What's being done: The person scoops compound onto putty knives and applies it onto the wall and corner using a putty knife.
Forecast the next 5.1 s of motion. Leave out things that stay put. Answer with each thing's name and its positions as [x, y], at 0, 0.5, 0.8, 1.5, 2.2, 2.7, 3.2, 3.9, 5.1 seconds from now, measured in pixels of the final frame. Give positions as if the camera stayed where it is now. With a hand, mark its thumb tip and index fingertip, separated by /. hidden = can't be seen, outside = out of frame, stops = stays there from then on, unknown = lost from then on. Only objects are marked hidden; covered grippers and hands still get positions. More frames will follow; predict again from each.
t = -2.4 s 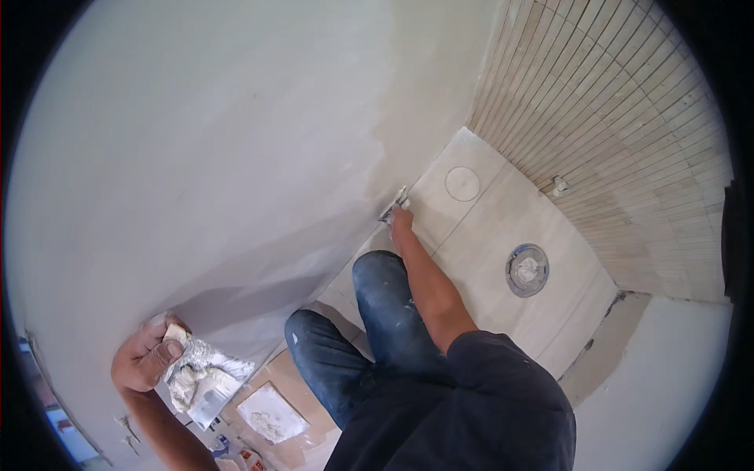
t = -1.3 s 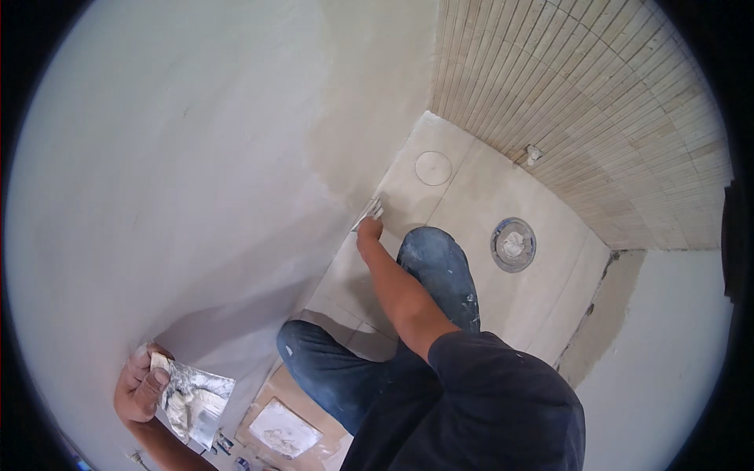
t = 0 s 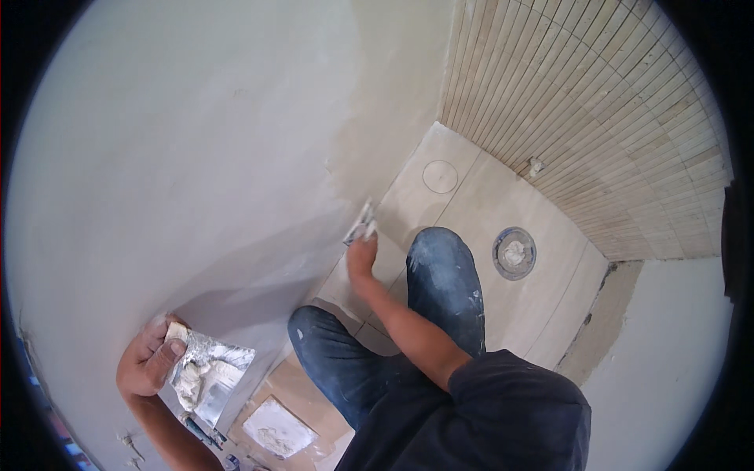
wide metal putty knife with lump of compound: [209, 373] [208, 383] [216, 371] [225, 361] [217, 373] [246, 354] [327, 349] [297, 358] [284, 358]
metal putty knife with dark smudged blade: [362, 224] [365, 226] [375, 203] [391, 223] [357, 206] [330, 251] [372, 326] [345, 353] [332, 358]
left hand: [184, 342]/[184, 340] [181, 351]/[181, 354] [188, 338]/[190, 342] [194, 334]/[195, 338] [190, 342]/[192, 345] [215, 332]/[222, 320] [306, 357]/[309, 345] [276, 373]/[274, 354] [242, 360]/[250, 329]
right hand: [360, 227]/[361, 223] [367, 221]/[364, 225] [375, 197]/[369, 200] [381, 222]/[385, 220] [351, 209]/[356, 207] [336, 260]/[332, 247] [383, 338]/[370, 326] [357, 356]/[333, 342] [355, 356]/[323, 362]

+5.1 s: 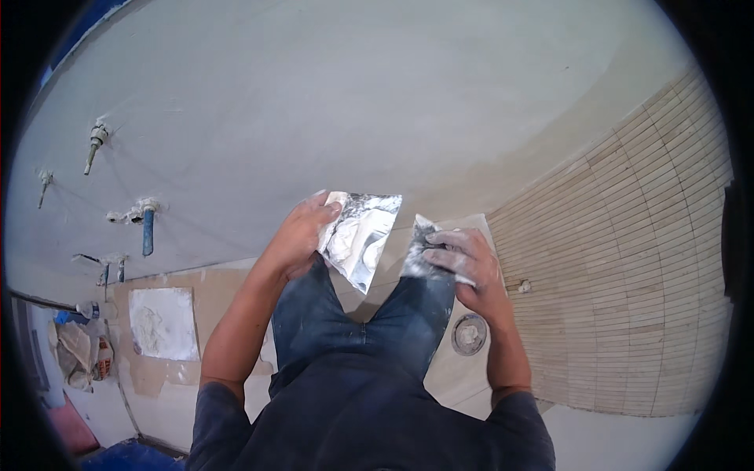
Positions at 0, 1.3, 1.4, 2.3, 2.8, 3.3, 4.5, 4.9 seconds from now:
wide metal putty knife with lump of compound: [358, 235] [306, 199] [304, 185] [322, 172] [329, 171] [306, 173] [312, 179] [305, 180]
metal putty knife with dark smudged blade: [434, 251] [508, 203] [510, 202] [495, 175] [564, 123] hidden [642, 29] [664, 50]
left hand: [341, 203]/[339, 197] [297, 156]/[301, 142] [305, 140]/[309, 135] [333, 124]/[338, 129] [339, 125]/[344, 133] [322, 127]/[323, 134] [315, 137]/[320, 146] [308, 139]/[308, 146]
right hand: [443, 262]/[435, 246] [513, 210]/[511, 196] [517, 206]/[515, 197] [504, 167]/[501, 164] [571, 108]/[569, 104] unknown

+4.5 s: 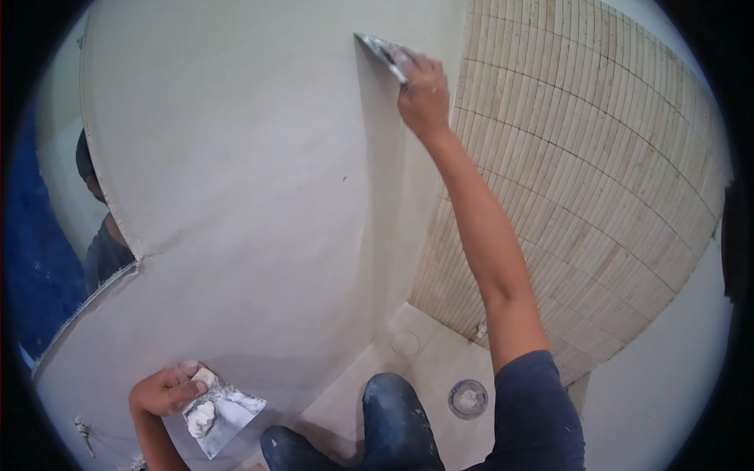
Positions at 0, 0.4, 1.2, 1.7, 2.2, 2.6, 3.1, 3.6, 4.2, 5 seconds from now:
metal putty knife with dark smudged blade: [384, 53] [415, 50] [389, 201] [368, 318] [382, 242] [394, 82] [407, 42] [386, 230] [367, 293] [374, 198]
right hand: [409, 83]/[390, 51] [432, 72]/[411, 41] [403, 221]/[386, 193] [367, 320]/[371, 308] [402, 216]/[394, 217] [394, 66]/[392, 62] [410, 35]/[400, 13] [385, 247]/[386, 222] [377, 283]/[371, 282] outside

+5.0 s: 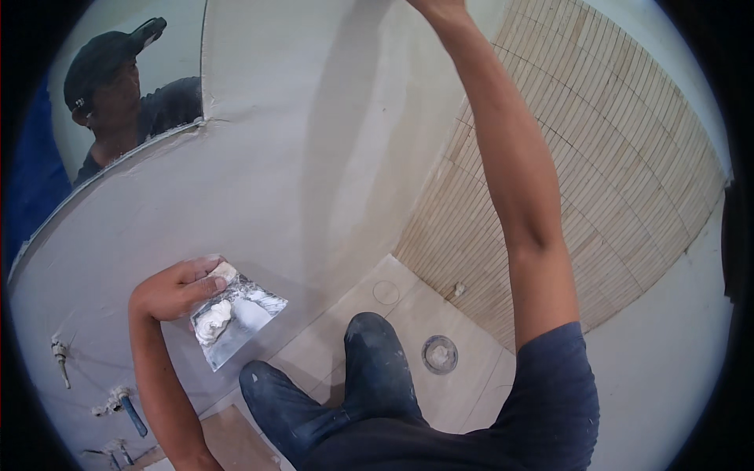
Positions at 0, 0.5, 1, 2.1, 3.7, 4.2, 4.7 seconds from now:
wide metal putty knife with lump of compound: [236, 314] [237, 315] [230, 318] [293, 328] [277, 357] [276, 367] [276, 368]
metal putty knife with dark smudged blade: [395, 140] [427, 52] [342, 243] [341, 290] [359, 234] [395, 144] [377, 4]
left hand: [224, 277]/[230, 278] [224, 282]/[229, 285] [219, 282]/[227, 281] [271, 323]/[272, 313] [259, 342]/[262, 333] [258, 355]/[263, 343] [263, 355]/[269, 345]
right hand: outside [442, 76]/[429, 47] [342, 257]/[349, 235] [355, 309]/[337, 297] [365, 226]/[362, 221] [400, 128]/[396, 125] outside

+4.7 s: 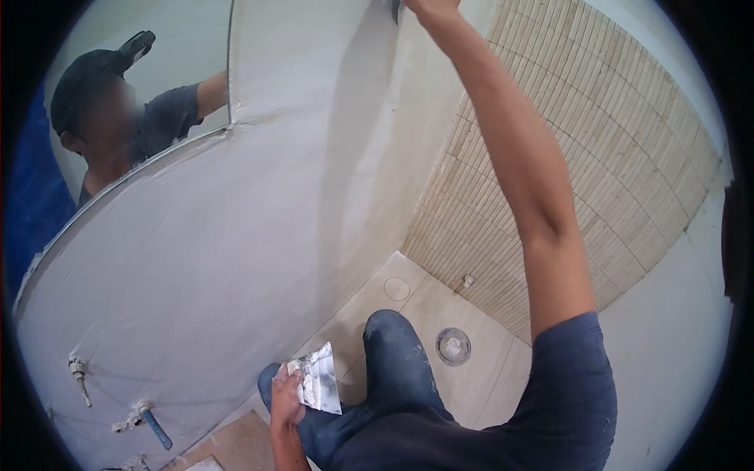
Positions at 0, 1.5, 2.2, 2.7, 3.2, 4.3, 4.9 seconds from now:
metal putty knife with dark smudged blade: [397, 8] [369, 258] [371, 261] [388, 214] [436, 62] [404, 138] [364, 274]
left hand: [302, 368]/[306, 357] [298, 380]/[296, 369] [301, 379]/[302, 370] [304, 376]/[305, 366] [311, 368]/[313, 354] [299, 379]/[298, 370] [302, 378]/[305, 369]
right hand: outside [365, 266]/[367, 260] [374, 257]/[373, 257] [396, 200]/[391, 199] [448, 42]/[442, 42] [413, 158]/[402, 128] [361, 270]/[360, 266]

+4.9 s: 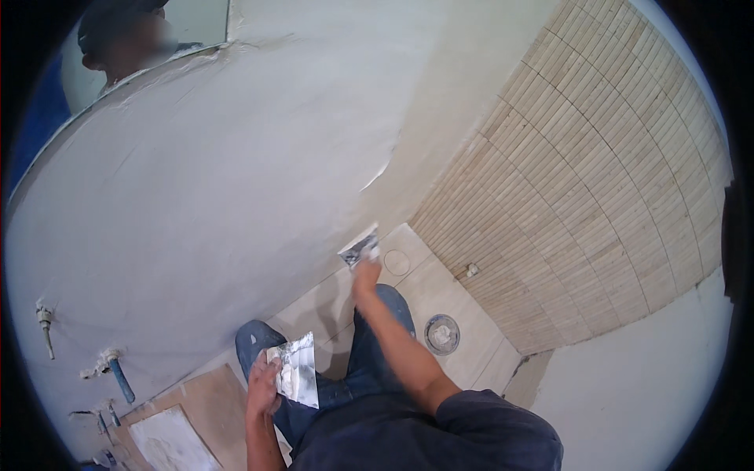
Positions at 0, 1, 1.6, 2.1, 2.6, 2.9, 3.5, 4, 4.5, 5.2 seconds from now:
wide metal putty knife with lump of compound: [295, 370] [299, 364] [296, 366] [292, 371] [288, 372] [291, 371] [297, 365] [296, 364] [303, 293] [299, 308]
metal putty knife with dark smudged blade: [360, 247] outside outside [417, 114] [321, 251] [359, 220] [448, 62] [415, 150] [373, 259] [352, 288]
left hand: [276, 358]/[281, 347] [280, 353]/[286, 342] [278, 355]/[283, 345] [273, 360]/[276, 347] [270, 362]/[269, 349] [273, 361]/[277, 348] [275, 354]/[281, 343] [278, 353]/[285, 340] [275, 297]/[277, 284] [272, 300]/[267, 287]
right hand: [357, 243]/[357, 239] outside outside [422, 139]/[414, 103] [324, 252]/[333, 242] [373, 211]/[364, 210] [462, 24]/[441, 34] unknown

